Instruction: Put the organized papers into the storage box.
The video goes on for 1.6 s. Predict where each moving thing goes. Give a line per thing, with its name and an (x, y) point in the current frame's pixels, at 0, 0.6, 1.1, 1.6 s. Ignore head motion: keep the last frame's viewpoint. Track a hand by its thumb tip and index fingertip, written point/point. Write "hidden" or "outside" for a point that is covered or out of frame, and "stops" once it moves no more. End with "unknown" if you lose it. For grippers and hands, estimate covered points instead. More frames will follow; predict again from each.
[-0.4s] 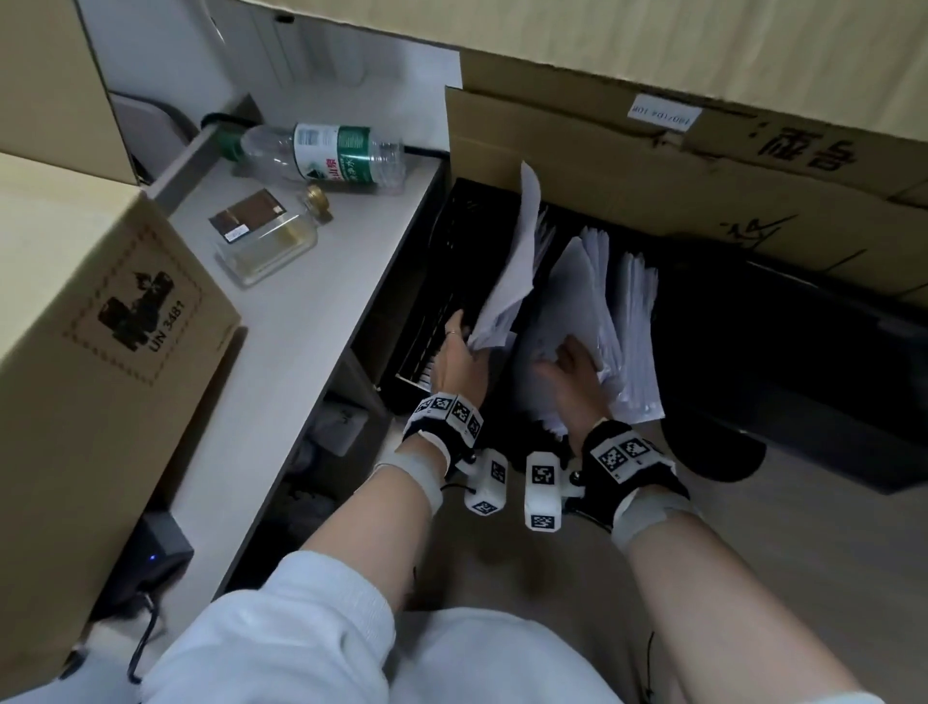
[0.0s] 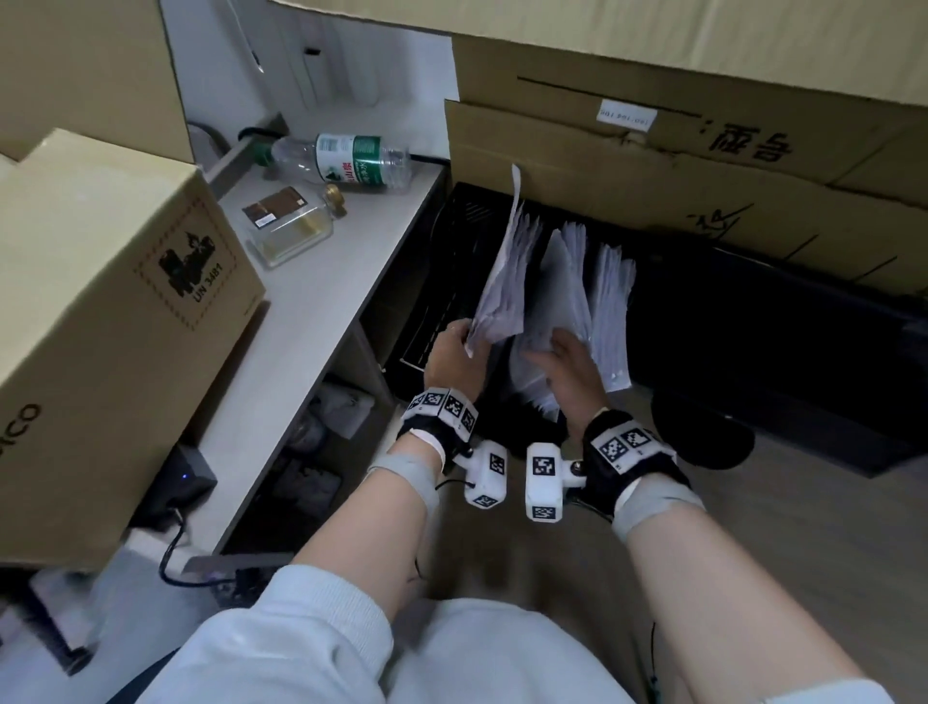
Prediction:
stack of white papers: (505, 273) (518, 264) (511, 281) (514, 289)
left hand: (484, 335)/(472, 325) (511, 303)/(480, 280) (477, 314)/(483, 303) (519, 368)/(484, 303)

